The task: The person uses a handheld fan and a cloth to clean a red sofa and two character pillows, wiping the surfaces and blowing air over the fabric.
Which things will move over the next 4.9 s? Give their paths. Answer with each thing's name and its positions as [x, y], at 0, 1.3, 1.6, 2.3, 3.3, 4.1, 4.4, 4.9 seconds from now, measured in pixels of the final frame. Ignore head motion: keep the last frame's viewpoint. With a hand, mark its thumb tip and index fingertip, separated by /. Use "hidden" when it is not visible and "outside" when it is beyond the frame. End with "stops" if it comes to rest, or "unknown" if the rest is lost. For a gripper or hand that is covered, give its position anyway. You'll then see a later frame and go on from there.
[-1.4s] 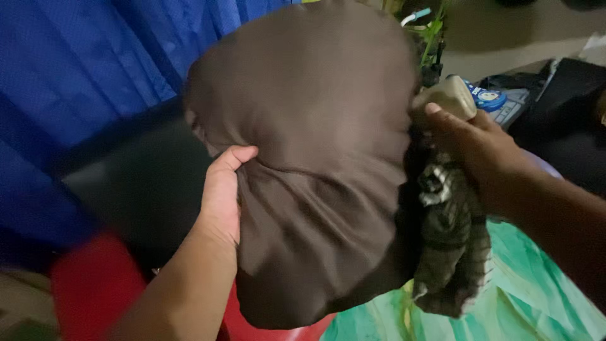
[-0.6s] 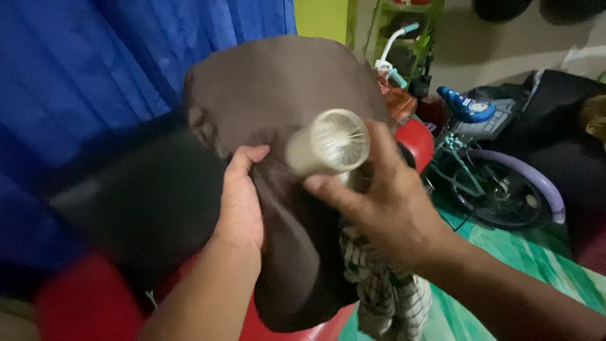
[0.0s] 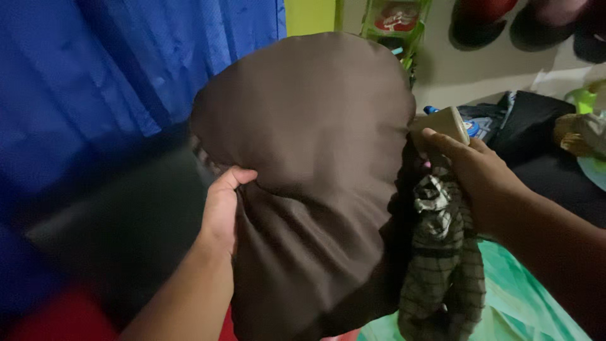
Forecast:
brown bear-face pillow: [311, 185] [314, 185] [316, 186] [314, 185] [270, 210] [298, 200] [323, 198] [333, 196]
beige handheld fan: [440, 130] [451, 140] [455, 146] [440, 138] [292, 143] [419, 138] [464, 140] [439, 148]
checkered cloth: [440, 260] [428, 265] [442, 262] [429, 264] [339, 277] [410, 260] [419, 264] [421, 270]
left hand: [252, 167]/[277, 176] [257, 167]/[267, 168] [253, 167]/[264, 166] [271, 127]/[281, 156] [244, 160]/[252, 158] [225, 167]/[238, 178] [242, 151]/[253, 161] [293, 119]/[307, 121]
right hand: [424, 134]/[417, 146] [433, 145]/[455, 151] [438, 145]/[432, 165] [420, 147]/[442, 145] [270, 178]/[297, 136] [400, 142]/[406, 140] [437, 144]/[442, 142] [412, 160]/[421, 152]

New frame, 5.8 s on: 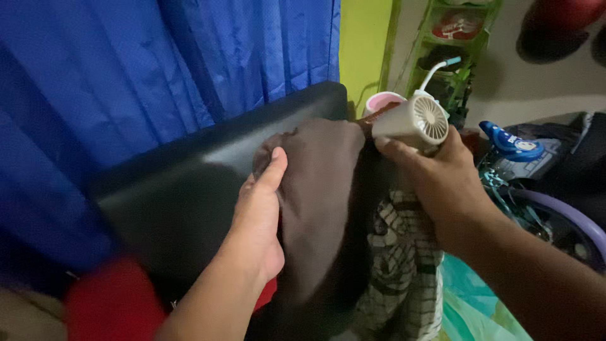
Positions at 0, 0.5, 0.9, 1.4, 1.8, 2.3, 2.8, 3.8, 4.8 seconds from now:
brown bear-face pillow: [327, 223] [316, 218] [324, 216] [318, 210] [335, 211] [341, 219] [353, 208] [390, 212] [363, 214]
beige handheld fan: [412, 125] [431, 148] [461, 162] [391, 148] [478, 175] [482, 148] [395, 183] [481, 176] [454, 192]
checkered cloth: [400, 265] [416, 266] [444, 276] [399, 286] [474, 285] [469, 280] [429, 309] [471, 301] [458, 310]
left hand: [278, 145]/[292, 156] [245, 139]/[292, 155] [244, 138]/[285, 149] [256, 140]/[289, 149] [246, 138]/[280, 153] [270, 137]/[296, 151] [327, 137]/[326, 135] [394, 146]/[399, 155] [339, 119]/[348, 126]
right hand: [386, 141]/[416, 136] [406, 159]/[410, 152] [440, 167]/[434, 163] [363, 170]/[387, 130] [465, 170]/[468, 169] [462, 160]/[456, 156] [375, 205]/[391, 188] [451, 185]/[458, 176] [428, 216]/[473, 183]

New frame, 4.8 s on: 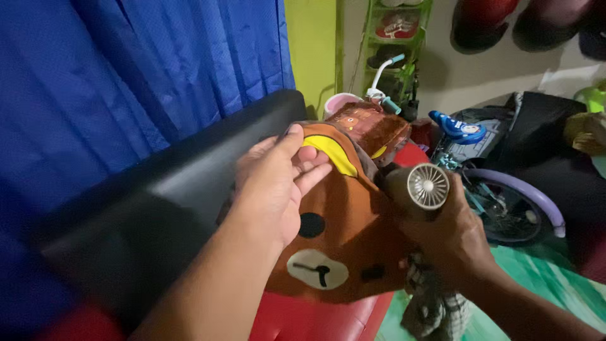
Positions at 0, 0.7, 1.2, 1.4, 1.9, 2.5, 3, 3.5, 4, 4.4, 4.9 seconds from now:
brown bear-face pillow: [333, 223] [348, 256] [341, 241] [336, 256] [320, 251] [329, 275] [336, 249] [339, 240] [343, 248] [354, 249] [360, 260]
beige handheld fan: [417, 189] [379, 178] [434, 144] [394, 169] [425, 138] [353, 189] [420, 193] [446, 186] [433, 170] [402, 165] [431, 188]
checkered cloth: [434, 303] [435, 302] [454, 285] [465, 297] [429, 284] [383, 321] [444, 324] [476, 309] [445, 293] [434, 291] [452, 317]
left hand: [297, 131]/[306, 137] [321, 221]/[335, 198] [324, 214]/[326, 209] [318, 216]/[316, 215] [295, 232]/[290, 228] [336, 243]/[322, 190] [316, 218]/[306, 182] [300, 212]/[296, 188] [295, 207]/[280, 176] [332, 236]/[333, 200] [349, 224]/[346, 210]
right hand: [395, 214]/[432, 177] [368, 217]/[396, 152] [415, 182]/[425, 142] [381, 216]/[377, 143] [418, 159]/[406, 159] [337, 231]/[352, 179] [393, 216]/[425, 184] [441, 218]/[430, 207] [413, 207]/[409, 192] [387, 201]/[388, 170] [412, 223]/[411, 186]

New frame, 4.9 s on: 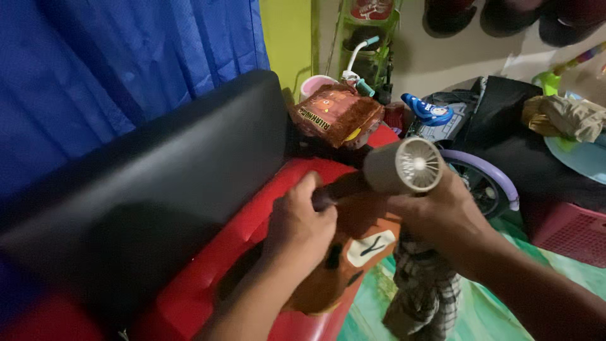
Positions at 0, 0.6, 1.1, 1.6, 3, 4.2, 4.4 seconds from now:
brown bear-face pillow: [336, 242] [316, 221] [307, 227] [305, 228] [311, 218] [303, 236] [309, 227]
beige handheld fan: [402, 167] [397, 139] [358, 126] [350, 144] [339, 134] [335, 155] [371, 142]
checkered cloth: [423, 289] [423, 256] [386, 242] [398, 260] [391, 228] [379, 282] [389, 275]
left hand: [325, 206]/[321, 192] [285, 194]/[279, 186] [284, 180]/[279, 156] [286, 185]/[289, 159] [276, 203]/[266, 185] [273, 190]/[269, 178] [265, 188]/[268, 164]
right hand: [385, 202]/[384, 166] [386, 173]/[381, 164] [345, 164]/[345, 132] [336, 183]/[346, 135] [335, 172]/[339, 125] [315, 191]/[338, 126] [347, 169]/[382, 109]

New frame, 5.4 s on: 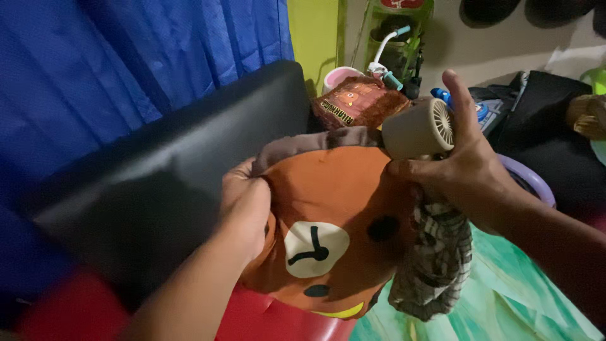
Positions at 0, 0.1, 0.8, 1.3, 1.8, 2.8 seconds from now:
brown bear-face pillow: [331, 223] [331, 222] [356, 246] [342, 226] [336, 208] [332, 227]
beige handheld fan: [418, 129] [417, 128] [382, 136] [383, 143] [413, 123] [388, 135]
checkered cloth: [433, 256] [433, 257] [430, 264] [429, 273] [445, 259] [442, 249]
left hand: [271, 179]/[288, 153] [272, 181]/[288, 162] [333, 208]/[327, 185] [308, 186]/[314, 159] [315, 193]/[318, 170] [315, 197]/[314, 171]
right hand: [397, 171]/[447, 77] [395, 171]/[440, 78] [365, 176]/[404, 110] [366, 173]/[406, 118] [396, 166]/[394, 125] [384, 176]/[375, 165]

